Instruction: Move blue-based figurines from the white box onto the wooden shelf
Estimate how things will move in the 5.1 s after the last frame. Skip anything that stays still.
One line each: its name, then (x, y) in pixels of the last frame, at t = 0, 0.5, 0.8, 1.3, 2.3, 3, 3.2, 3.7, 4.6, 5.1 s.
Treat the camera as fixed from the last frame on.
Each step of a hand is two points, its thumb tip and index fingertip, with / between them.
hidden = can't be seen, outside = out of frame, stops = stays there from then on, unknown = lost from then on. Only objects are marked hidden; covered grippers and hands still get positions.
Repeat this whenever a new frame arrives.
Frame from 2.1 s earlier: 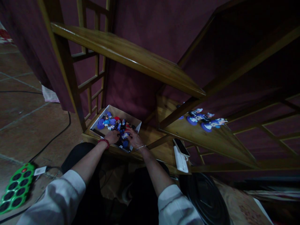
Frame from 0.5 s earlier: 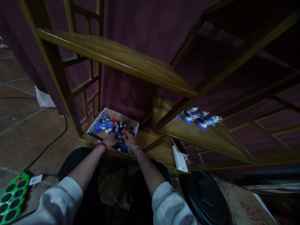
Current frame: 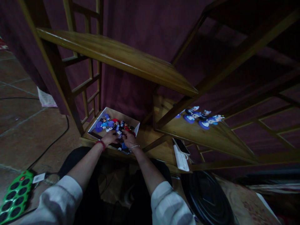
small white and purple figurine with a round blue base: (120, 134) (120, 134) (120, 133) (123, 133) (126, 138) (127, 131) stops
left hand: (121, 135)/(120, 135) (120, 134)/(121, 132) (120, 132)/(120, 130) (124, 132)/(123, 131) (125, 139)/(125, 132) (124, 134)/(124, 128) stops
right hand: (123, 136)/(121, 130) (123, 135)/(121, 131) (122, 135)/(121, 131) (125, 135)/(124, 130) (127, 135)/(126, 132) (130, 129)/(128, 129) (131, 128)/(129, 129) (133, 128)/(131, 129) (133, 130)/(133, 129) (132, 131)/(132, 128)

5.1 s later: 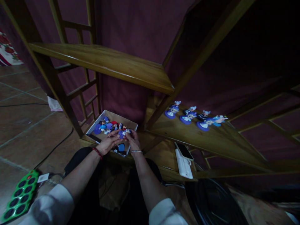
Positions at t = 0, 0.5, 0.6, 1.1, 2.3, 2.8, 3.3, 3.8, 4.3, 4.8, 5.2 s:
left hand: (120, 136)/(121, 131) (120, 136)/(119, 133) (120, 136)/(119, 134) (119, 135)/(119, 133) (119, 135)/(118, 135) stops
right hand: (126, 133)/(128, 130) (125, 134)/(127, 130) (125, 134)/(127, 130) (125, 135)/(128, 131) (124, 136)/(126, 132) (124, 138)/(124, 133) (123, 138)/(122, 133) (121, 138)/(120, 134) (121, 138)/(119, 135) (121, 138)/(120, 134) (122, 137)/(121, 133)

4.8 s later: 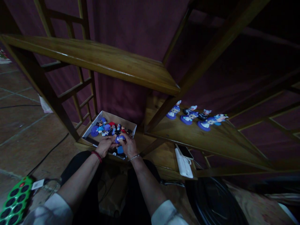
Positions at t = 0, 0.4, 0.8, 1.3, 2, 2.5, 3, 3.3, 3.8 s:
right hand: (120, 140)/(118, 135) (121, 139)/(119, 135) (123, 136)/(124, 133) (124, 136)/(124, 133) (123, 135)/(124, 132) (123, 136)/(124, 132) (123, 136)/(124, 132) (122, 137)/(122, 134) (120, 140)/(118, 136)

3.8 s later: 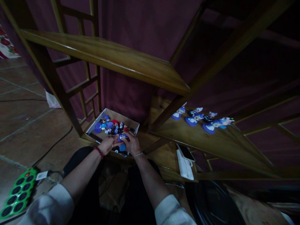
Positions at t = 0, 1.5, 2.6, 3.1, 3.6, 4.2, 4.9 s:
small white and purple figurine with a round blue base: (122, 137) (127, 137) (129, 135) (130, 135) (131, 135) (129, 134) (128, 134)
left hand: (120, 135)/(121, 136) (125, 134)/(126, 139) (127, 134)/(128, 136) (127, 135)/(129, 137) (128, 135)/(130, 137) (125, 133)/(125, 135) (123, 134)/(126, 131)
right hand: (122, 138)/(121, 134) (125, 136)/(126, 134) (128, 134)/(129, 132) (128, 134)/(129, 133) (129, 134)/(130, 133) (127, 134)/(129, 132) (127, 135)/(127, 132)

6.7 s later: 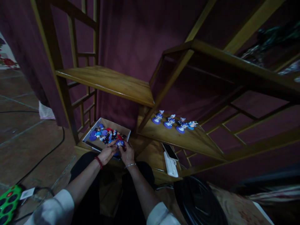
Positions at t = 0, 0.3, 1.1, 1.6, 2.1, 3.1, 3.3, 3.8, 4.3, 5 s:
small white and purple figurine with a round blue base: (120, 143) (120, 144) (131, 148) (145, 154) (166, 158) (190, 151) (192, 149) (196, 147) (208, 149) (208, 146)
left hand: (119, 146)/(120, 140) (117, 148)/(119, 141) (128, 154)/(127, 147) (146, 163)/(141, 151) (170, 171)/(164, 159) (190, 160)/(189, 149) (191, 158)/(192, 149) (195, 155)/(196, 147) (205, 155)/(205, 147) (201, 153)/(207, 150)
right hand: (121, 146)/(121, 142) (120, 147)/(120, 142) (131, 152)/(130, 146) (144, 158)/(145, 150) (166, 164)/(166, 153) (192, 156)/(188, 149) (193, 153)/(189, 147) (198, 152)/(193, 147) (210, 153)/(205, 149) (208, 148)/(204, 144)

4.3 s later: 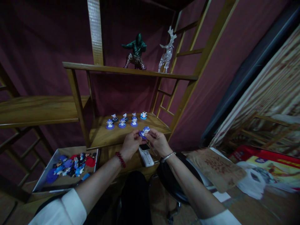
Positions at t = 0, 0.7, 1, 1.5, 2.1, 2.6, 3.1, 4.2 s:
small white and purple figurine with a round blue base: (144, 132) (146, 130) (146, 127) (144, 124) stops
left hand: (144, 137)/(144, 131) (143, 137)/(146, 132) (144, 137)/(148, 132) (143, 136)/(145, 133) (144, 138)/(144, 132) (143, 139)/(144, 133) (132, 134)/(136, 133) (124, 127)/(120, 117)
right hand: (144, 134)/(143, 133) (145, 131)/(145, 128) (146, 129)/(146, 127) (144, 125)/(144, 123) stops

